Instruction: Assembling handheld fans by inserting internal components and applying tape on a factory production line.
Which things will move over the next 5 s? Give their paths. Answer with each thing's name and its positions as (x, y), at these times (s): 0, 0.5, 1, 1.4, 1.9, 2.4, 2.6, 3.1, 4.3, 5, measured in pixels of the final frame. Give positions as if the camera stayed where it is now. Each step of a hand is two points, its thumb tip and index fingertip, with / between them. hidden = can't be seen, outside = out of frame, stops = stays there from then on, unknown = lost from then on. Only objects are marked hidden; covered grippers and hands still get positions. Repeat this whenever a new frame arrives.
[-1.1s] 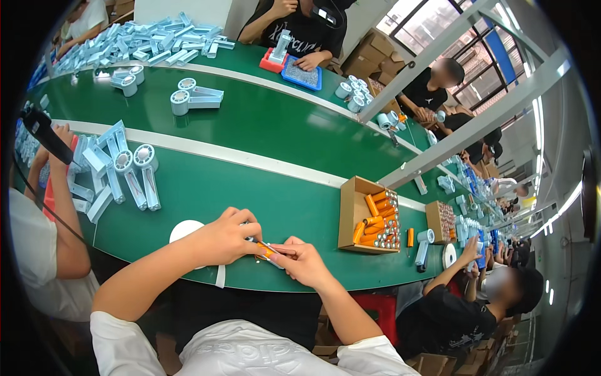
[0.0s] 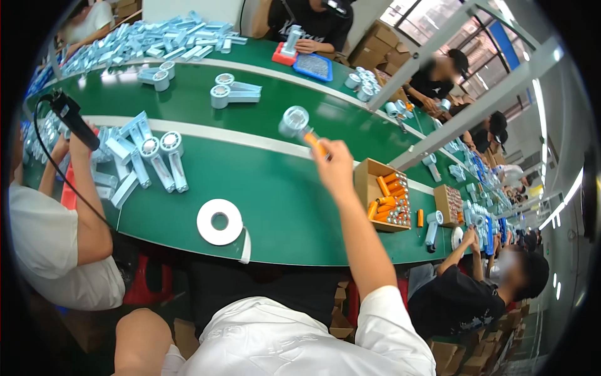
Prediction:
light blue fan body with orange battery: (303, 131) (312, 122) (356, 130) stops
pair of light blue fan housings: (232, 91) (232, 91) (246, 97) (231, 107) (206, 165) stops
bunch of orange batteries: (393, 201) (393, 201) (393, 201) (393, 201) (393, 201) (393, 201) (393, 201) (391, 193) (390, 192) (387, 190)
right hand: (313, 154)/(319, 145) (318, 123)/(316, 111) (252, 114)/(254, 102) (232, 129)/(239, 120) (229, 204)/(233, 183) (389, 198)/(399, 181) (383, 196)/(399, 180) (368, 201)/(390, 186) (369, 202)/(379, 188) (383, 195)/(390, 188)

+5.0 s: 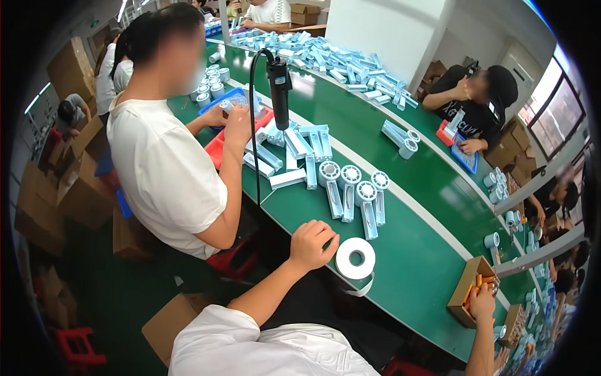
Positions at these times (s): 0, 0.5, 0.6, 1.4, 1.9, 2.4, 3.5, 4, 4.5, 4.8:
bunch of orange batteries: (482, 287) (483, 286) (484, 286) (484, 285) (486, 292) (501, 287) (442, 266) (440, 265) (446, 271) (446, 270)
right hand: (475, 290)/(482, 287) (471, 292)/(480, 288) (470, 293)/(481, 285) (474, 290)/(479, 287) (494, 286)/(491, 286) (516, 272)/(510, 275) (442, 250)/(448, 241) (430, 275)/(446, 265) (428, 275)/(448, 268) (437, 278)/(459, 274)

